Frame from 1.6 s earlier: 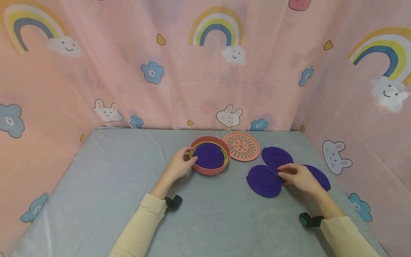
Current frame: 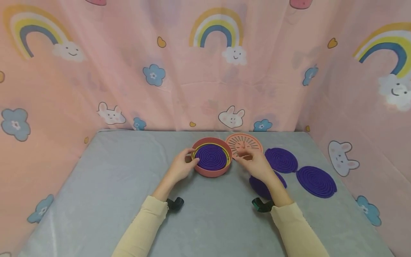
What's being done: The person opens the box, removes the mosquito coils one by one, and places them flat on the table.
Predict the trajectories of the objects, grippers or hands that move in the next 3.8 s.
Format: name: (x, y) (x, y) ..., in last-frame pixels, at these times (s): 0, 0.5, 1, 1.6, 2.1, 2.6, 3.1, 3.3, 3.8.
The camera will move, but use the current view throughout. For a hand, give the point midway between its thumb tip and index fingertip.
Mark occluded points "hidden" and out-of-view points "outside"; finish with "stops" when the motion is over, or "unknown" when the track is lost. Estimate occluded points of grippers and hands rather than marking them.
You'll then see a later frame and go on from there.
left hand: (203, 154) (203, 154) (203, 154) (203, 155) (202, 147) (213, 143) (217, 144) (217, 145) (219, 148)
right hand: (242, 154) (234, 155) stops

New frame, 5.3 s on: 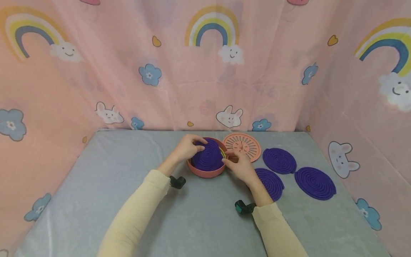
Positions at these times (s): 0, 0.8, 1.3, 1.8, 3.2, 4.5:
purple mosquito coil: (207, 155) (191, 145) (172, 142) (160, 145) (157, 153) (157, 153)
left hand: (212, 146) (194, 136) (175, 133) (162, 138) (153, 145) (184, 137)

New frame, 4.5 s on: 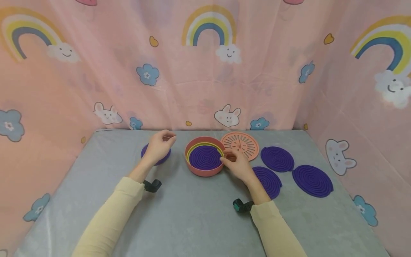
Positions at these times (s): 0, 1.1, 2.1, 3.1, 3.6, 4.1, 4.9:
purple mosquito coil: (205, 158) (205, 158) (205, 157) (206, 156) (205, 153) (200, 148) (177, 145)
left hand: (182, 137) (212, 142) (215, 146) (214, 148) (211, 142) (205, 136) (180, 133)

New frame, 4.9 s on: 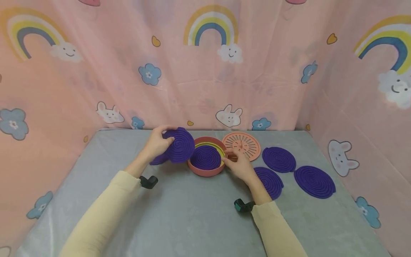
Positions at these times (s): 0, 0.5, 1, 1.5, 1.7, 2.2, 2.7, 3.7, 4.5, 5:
purple mosquito coil: (179, 145) (155, 148) (133, 153) (122, 160) (121, 161) (122, 157) stops
left hand: (181, 133) (157, 137) (133, 143) (122, 152) (120, 153) (122, 149) (122, 149) (152, 138) (184, 134) (201, 137)

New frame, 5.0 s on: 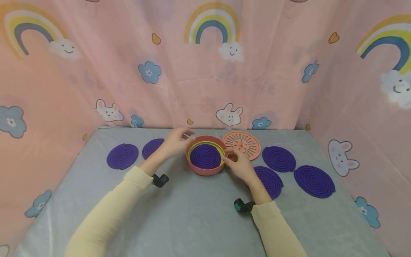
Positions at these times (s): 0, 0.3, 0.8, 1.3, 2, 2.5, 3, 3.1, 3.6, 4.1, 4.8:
purple mosquito coil: (205, 156) (205, 156) (205, 156) (205, 156) (206, 157) (206, 157) (206, 157) (206, 157) (206, 156) (207, 155) (200, 150)
left hand: (201, 136) (209, 138) (215, 138) (218, 142) (217, 144) (216, 144) (216, 145) (216, 144) (214, 145) (212, 145) (205, 140)

